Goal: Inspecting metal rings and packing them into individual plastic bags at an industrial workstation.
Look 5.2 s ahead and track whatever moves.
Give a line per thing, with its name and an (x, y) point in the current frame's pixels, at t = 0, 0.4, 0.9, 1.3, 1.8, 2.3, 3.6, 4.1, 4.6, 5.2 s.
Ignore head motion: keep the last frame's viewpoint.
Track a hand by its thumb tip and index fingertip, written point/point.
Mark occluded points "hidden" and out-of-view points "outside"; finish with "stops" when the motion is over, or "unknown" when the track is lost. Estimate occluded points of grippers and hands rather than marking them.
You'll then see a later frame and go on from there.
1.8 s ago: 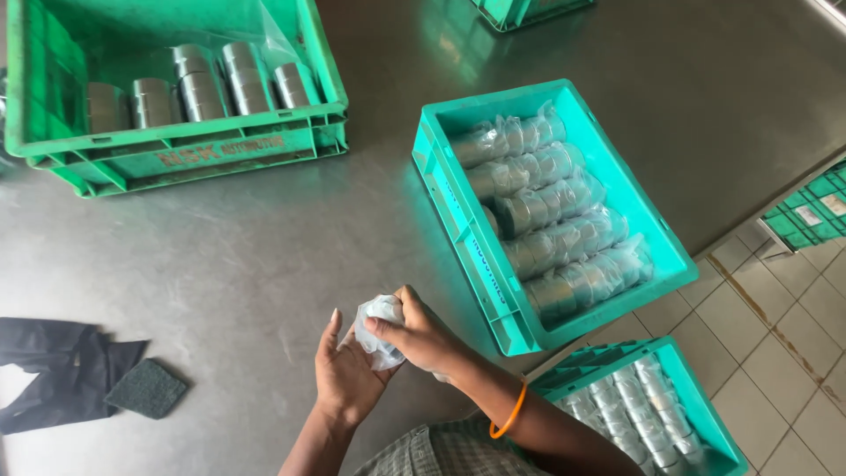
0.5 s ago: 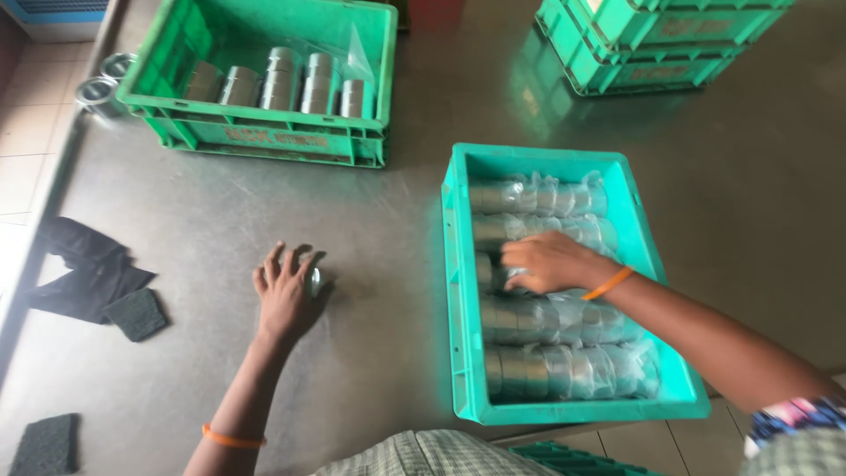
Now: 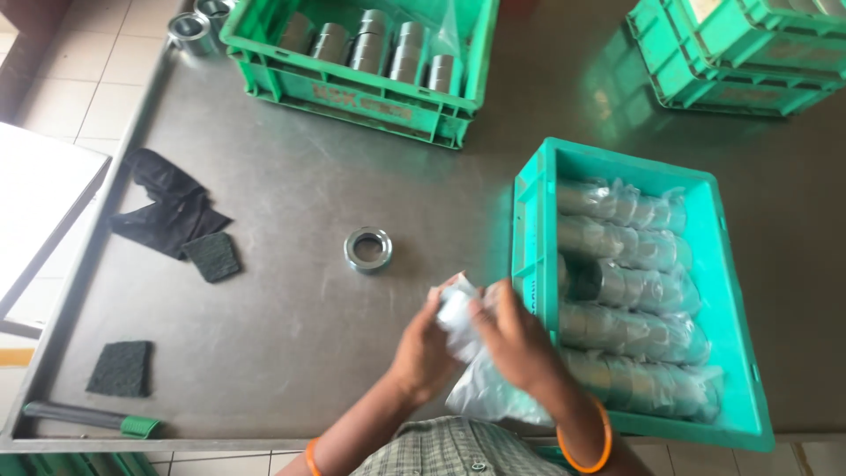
steel ring: (459, 317) (410, 364) (355, 305) (348, 270) (339, 273) stops
steel ring: (608, 284) (608, 284) (584, 282) (572, 269) (484, 305) (450, 305) (435, 286) (408, 251) stops
steel ring: hidden hidden hidden hidden (601, 280) (601, 280) (596, 273) (606, 268) (407, 319) (436, 337)
bunch of clear plastic bags: (486, 381) (449, 342) (595, 331) (579, 318) (555, 356) (482, 374) (611, 327) (618, 322) (478, 391) (486, 395)
left hand: (432, 294)/(469, 279) (380, 309)/(422, 305) (393, 303)/(390, 259) (403, 260)/(382, 226) (448, 257)/(501, 250) (428, 300)/(443, 268) (440, 274)/(405, 281) (400, 249)/(392, 240) (378, 283)/(421, 273) (407, 303)/(456, 307)
right hand: (477, 301)/(488, 300) (447, 310)/(447, 293) (575, 280)/(564, 266) (556, 268)/(549, 259) (530, 274)/(504, 259) (444, 323)/(443, 305) (579, 284)/(598, 263) (600, 274)/(615, 247) (436, 332)/(453, 289) (431, 370)/(449, 327)

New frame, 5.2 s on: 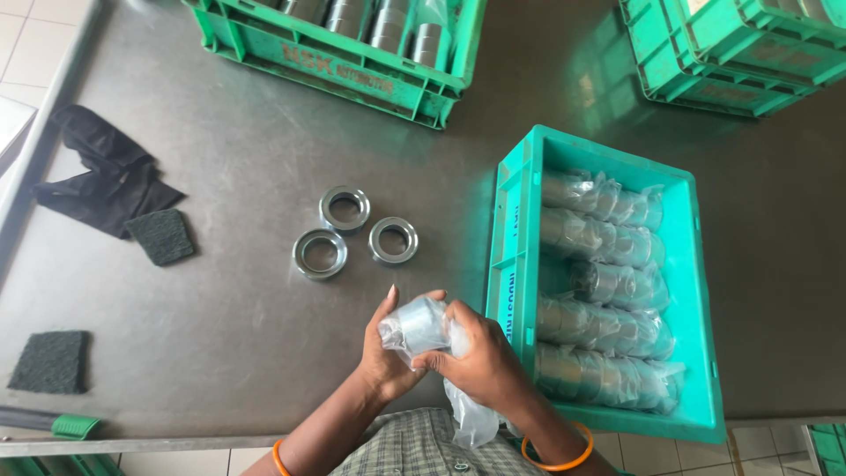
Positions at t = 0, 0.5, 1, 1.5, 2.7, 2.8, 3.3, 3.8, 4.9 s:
steel ring: (419, 327) (488, 313) (409, 287) (360, 275) stops
steel ring: (592, 282) (592, 282) (598, 281) (617, 279) (419, 327) (419, 310) (445, 342) (423, 356) (309, 304)
steel ring: hidden hidden hidden hidden (602, 289) (602, 289) (602, 289) (602, 289) (458, 318)
bunch of clear plastic bags: (469, 390) (530, 351) (611, 328) (626, 356) (492, 378) (503, 361) (480, 407) (658, 327) (477, 333)
left hand: (390, 289)/(441, 296) (460, 291)/(480, 302) (402, 317)/(396, 299) (348, 286)/(356, 265) (382, 276)/(443, 272) (383, 281)/(425, 270) (396, 283)/(441, 277) (411, 321)/(414, 313) (429, 320)/(450, 280)
right hand: (413, 363)/(434, 318) (531, 308)/(548, 309) (577, 284)/(627, 268) (616, 284)/(636, 260) (443, 331)/(454, 289) (460, 314)/(482, 279) (458, 346)/(449, 330) (682, 312)/(720, 284) (472, 335)/(495, 294)

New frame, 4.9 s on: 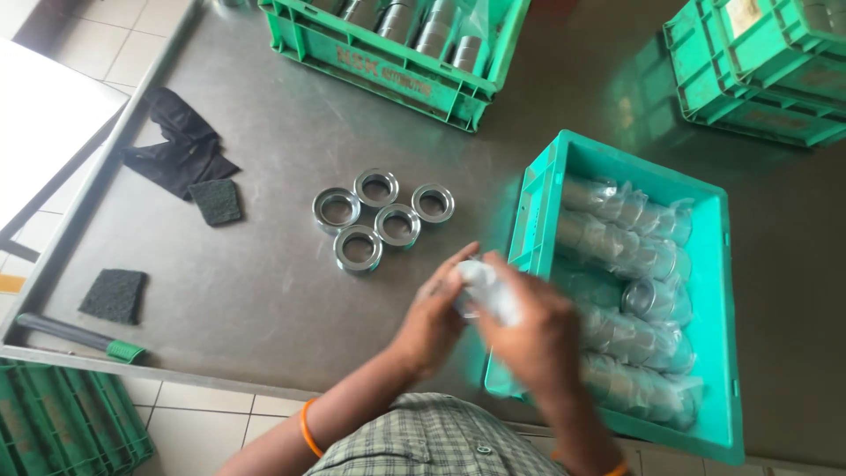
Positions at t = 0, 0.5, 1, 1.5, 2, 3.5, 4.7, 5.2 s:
steel ring: (478, 291) (413, 340) (427, 323) (433, 291) (420, 300) (398, 250) stops
steel ring: (640, 296) (640, 296) (640, 296) (640, 296) (640, 296) (644, 310) (641, 300) (495, 296)
bunch of clear plastic bags: (494, 299) (464, 386) (492, 349) (472, 367) (465, 324) (698, 364) (704, 354) (522, 370)
left hand: (452, 278)/(475, 254) (384, 259)/(454, 264) (414, 272)/(462, 272) (415, 279)/(423, 244) (399, 265)/(443, 266) (454, 392)/(464, 366) (479, 369)/(480, 356) (458, 258)/(509, 251)
right hand: (489, 301)/(515, 264) (432, 358)/(425, 327) (448, 341)/(463, 294) (429, 331)/(447, 289) (455, 320)/(471, 306) (648, 313)/(659, 284) (637, 305)/(663, 270) (521, 307)/(535, 275)

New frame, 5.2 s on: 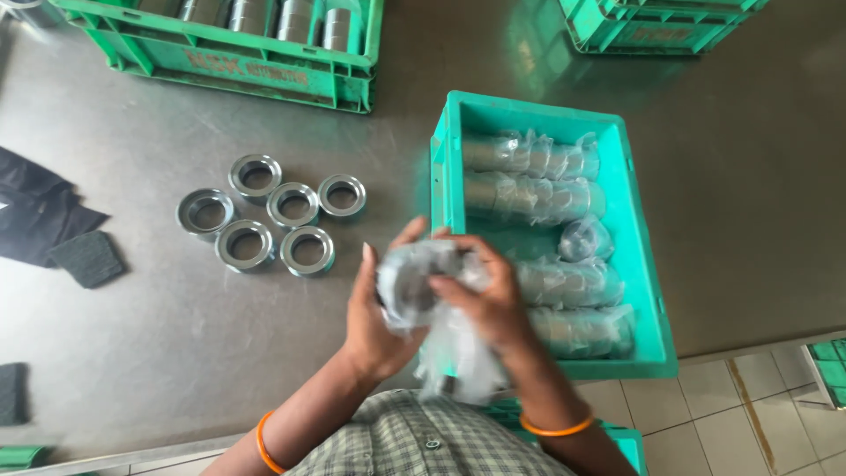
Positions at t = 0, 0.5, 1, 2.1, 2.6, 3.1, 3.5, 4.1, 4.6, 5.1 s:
steel ring: (412, 280) (353, 295) (375, 318) (263, 268) (251, 257) stops
steel ring: (584, 241) (584, 241) (584, 241) (593, 250) (353, 297) (346, 311) (353, 333) (355, 312) (316, 315) (284, 312)
bunch of clear plastic bags: (460, 346) (399, 367) (423, 350) (607, 301) (416, 351) (388, 379) (394, 372) (607, 311) (588, 313) (469, 367)
clear plastic bag: hidden hidden hidden hidden hidden hidden hidden (584, 226) (567, 237) (447, 285)
left hand: (367, 250)/(422, 229) (301, 288)/(346, 254) (324, 284)/(387, 285) (286, 291)/(279, 262) (297, 278)/(354, 254) (259, 307)/(322, 263) (313, 301)/(360, 289) (310, 292)/(355, 294) (300, 314)/(296, 284) (331, 288)/(338, 257)
right hand: (446, 284)/(454, 247) (364, 332)/(373, 301) (424, 320)/(446, 309) (589, 254)/(613, 231) (388, 301)/(390, 259) (359, 345)/(362, 323) (367, 342)/(398, 326) (646, 271)/(659, 249) (615, 282)/(630, 279) (518, 349)/(540, 304)

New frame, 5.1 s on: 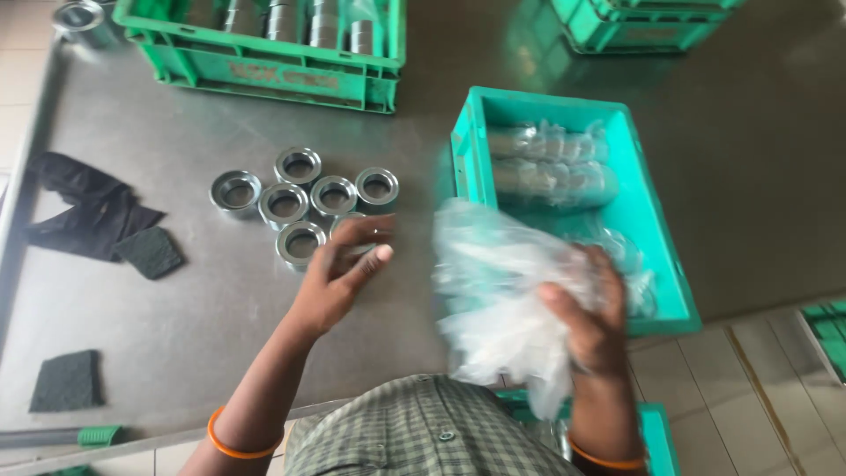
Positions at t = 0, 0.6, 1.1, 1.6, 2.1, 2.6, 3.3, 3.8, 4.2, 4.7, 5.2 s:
steel ring: (346, 278) (330, 265) stops
bunch of clear plastic bags: (509, 315) (370, 336) outside (310, 475) (313, 429) (374, 429) (362, 358) (357, 297) (373, 329) (384, 340) (408, 371)
clear plastic bag: (482, 245) (182, 236) (200, 254) (323, 279) (327, 281) (345, 305) (367, 301) (357, 285) (373, 318) (384, 332) (411, 367)
left hand: (385, 250)/(385, 225) (133, 242)/(151, 247) (139, 236)/(157, 241) (300, 261)/(283, 266) (318, 282)/(292, 288) (332, 302)/(314, 293) (349, 315)/(357, 322) (344, 302)/(352, 310) (345, 318)/(353, 330) (340, 391)/(342, 367) (398, 388)/(360, 378)
right hand: (553, 292)/(567, 253) (426, 290)/(430, 279) outside/(280, 426) outside/(298, 475) (330, 424)/(357, 376) outside/(392, 420) (358, 382)/(337, 351) (349, 363)/(353, 323) (367, 361)/(420, 309) (396, 368)/(424, 336) (390, 400)/(426, 391)

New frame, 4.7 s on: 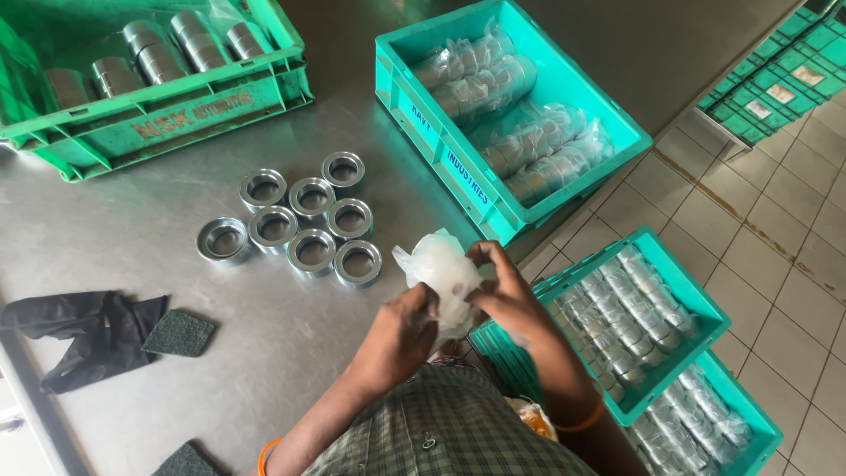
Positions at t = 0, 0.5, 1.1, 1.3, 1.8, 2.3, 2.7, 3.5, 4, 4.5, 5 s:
steel ring: hidden hidden hidden hidden hidden (457, 149) (439, 141) (417, 196) (413, 217) (422, 239) (399, 210)
bunch of clear plastic bags: (443, 275) (475, 287) outside hidden hidden hidden hidden hidden hidden hidden hidden
clear plastic bag: (439, 270) (475, 283) outside hidden hidden hidden hidden hidden hidden hidden hidden
clear plastic bag: hidden hidden hidden hidden hidden hidden hidden (415, 194) (415, 205) (527, 138) hidden
left hand: (439, 329)/(431, 309) (475, 304)/(443, 315) (495, 386)/(498, 357) (490, 382)/(493, 352) (409, 302)/(405, 272) (336, 268)/(310, 253) (392, 232)/(372, 223) (380, 209)/(389, 180) (367, 225)/(389, 205) (425, 226)/(415, 223) (390, 207)/(385, 196)
right hand: (462, 294)/(466, 258) (476, 316)/(497, 293) outside (680, 452)/(675, 452) (542, 195)/(548, 188) (469, 155)/(458, 148) (438, 140)/(429, 132) (422, 186)/(415, 177) (416, 177)/(409, 186) (510, 106)/(515, 99) (477, 163)/(472, 163)

